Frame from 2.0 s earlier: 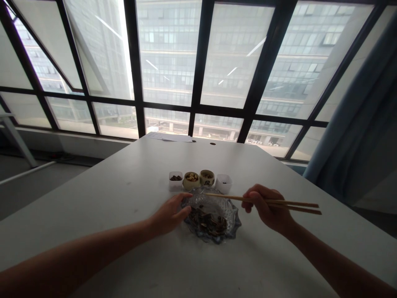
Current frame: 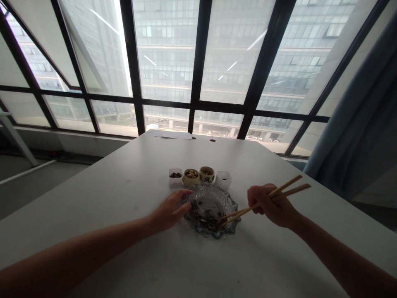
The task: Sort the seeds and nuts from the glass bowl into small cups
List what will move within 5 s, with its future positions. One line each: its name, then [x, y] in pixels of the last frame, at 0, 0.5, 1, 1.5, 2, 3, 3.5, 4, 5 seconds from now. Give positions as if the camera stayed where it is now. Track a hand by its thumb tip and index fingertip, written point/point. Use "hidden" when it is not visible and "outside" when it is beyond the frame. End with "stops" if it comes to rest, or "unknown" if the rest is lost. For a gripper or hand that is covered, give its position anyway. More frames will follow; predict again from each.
pair of wooden chopsticks: [263, 202] [262, 198] [248, 202] [250, 180] [233, 164] [250, 183] [208, 172] [250, 192] [252, 192]
left hand: [189, 204]/[191, 194] [189, 204]/[191, 193] [189, 204]/[191, 193] [189, 205]/[191, 193] [187, 203]/[189, 192] [177, 182]/[171, 167] [179, 185]/[174, 168] stops
right hand: [252, 189]/[254, 211] [244, 192]/[246, 205] [232, 196]/[236, 210] [239, 169]/[233, 179] [224, 153]/[220, 165] [245, 170]/[239, 185] [201, 161]/[202, 172] [233, 184]/[235, 197] [239, 182]/[239, 196]

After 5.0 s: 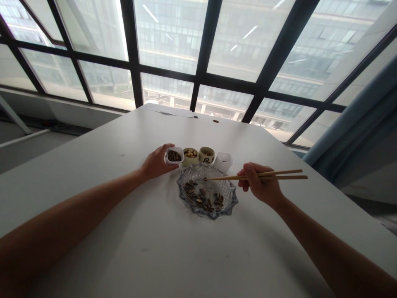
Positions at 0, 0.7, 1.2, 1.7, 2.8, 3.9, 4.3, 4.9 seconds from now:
pair of wooden chopsticks: [256, 176] [254, 184] [252, 178] [252, 194] [245, 183] [278, 161] [283, 163] [255, 185]
right hand: [244, 164]/[240, 179] [233, 177]/[239, 192] [234, 167]/[236, 183] [229, 186]/[237, 200] [229, 177]/[231, 190] [262, 150]/[259, 161] [265, 151]/[259, 163] [235, 177]/[238, 192]

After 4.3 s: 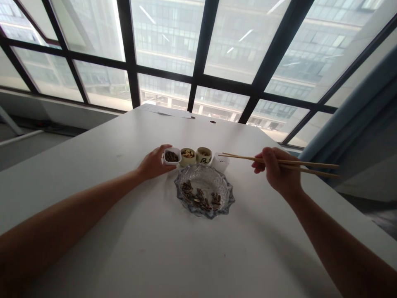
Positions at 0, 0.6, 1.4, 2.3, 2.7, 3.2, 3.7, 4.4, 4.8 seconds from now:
pair of wooden chopsticks: [277, 162] [251, 184] [248, 182] [247, 181] [247, 185] [249, 182] [243, 185] [245, 185] [285, 167]
right hand: [260, 150]/[255, 162] [231, 176]/[235, 191] [231, 174]/[233, 189] [230, 172]/[230, 185] [229, 176]/[233, 193] [232, 172]/[232, 186] [224, 176]/[227, 190] [227, 175]/[229, 190] [265, 151]/[256, 162]

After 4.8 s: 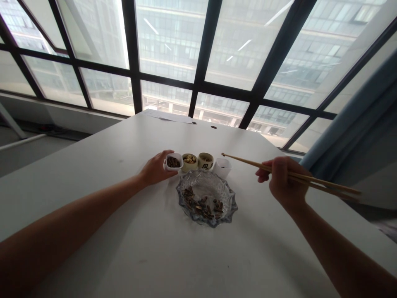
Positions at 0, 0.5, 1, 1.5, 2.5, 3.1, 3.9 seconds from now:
pair of wooden chopsticks: [288, 175] [270, 168] [262, 174] [250, 189] [211, 163] [237, 184] [221, 160]
right hand: [267, 159]/[259, 169] [258, 157]/[253, 167] [248, 163]/[246, 172] [240, 174]/[233, 187] [203, 155]/[202, 166] [222, 173]/[221, 189] [211, 149]/[208, 161]

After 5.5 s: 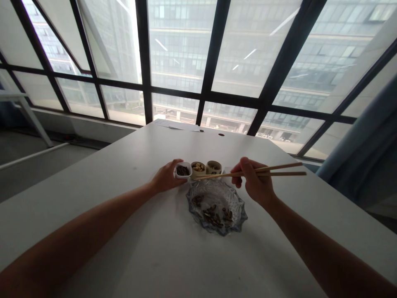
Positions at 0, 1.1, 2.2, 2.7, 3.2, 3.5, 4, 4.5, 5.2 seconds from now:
pair of wooden chopsticks: [249, 173] [258, 190] [255, 186] [253, 186] [252, 187] [255, 187] [255, 187] stops
right hand: [239, 159]/[231, 174] [236, 188]/[244, 202] [236, 181]/[242, 195] [234, 181]/[241, 195] [232, 185]/[240, 197] [234, 183]/[243, 197] [235, 182]/[244, 197] [237, 181]/[246, 196] [237, 179]/[245, 195]

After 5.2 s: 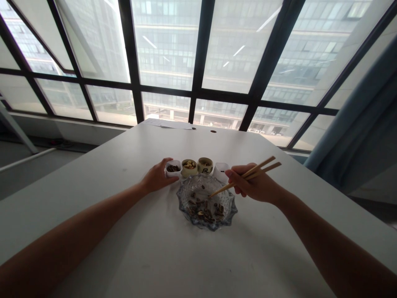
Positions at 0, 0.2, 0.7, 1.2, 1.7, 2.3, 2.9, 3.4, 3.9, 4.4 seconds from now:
pair of wooden chopsticks: [244, 178] [245, 178] [263, 165] [257, 170] [250, 175] [238, 185] [238, 180] [241, 177] [239, 183] [244, 178]
right hand: [224, 173]/[233, 188] [227, 171]/[234, 186] [243, 155]/[246, 169] unknown

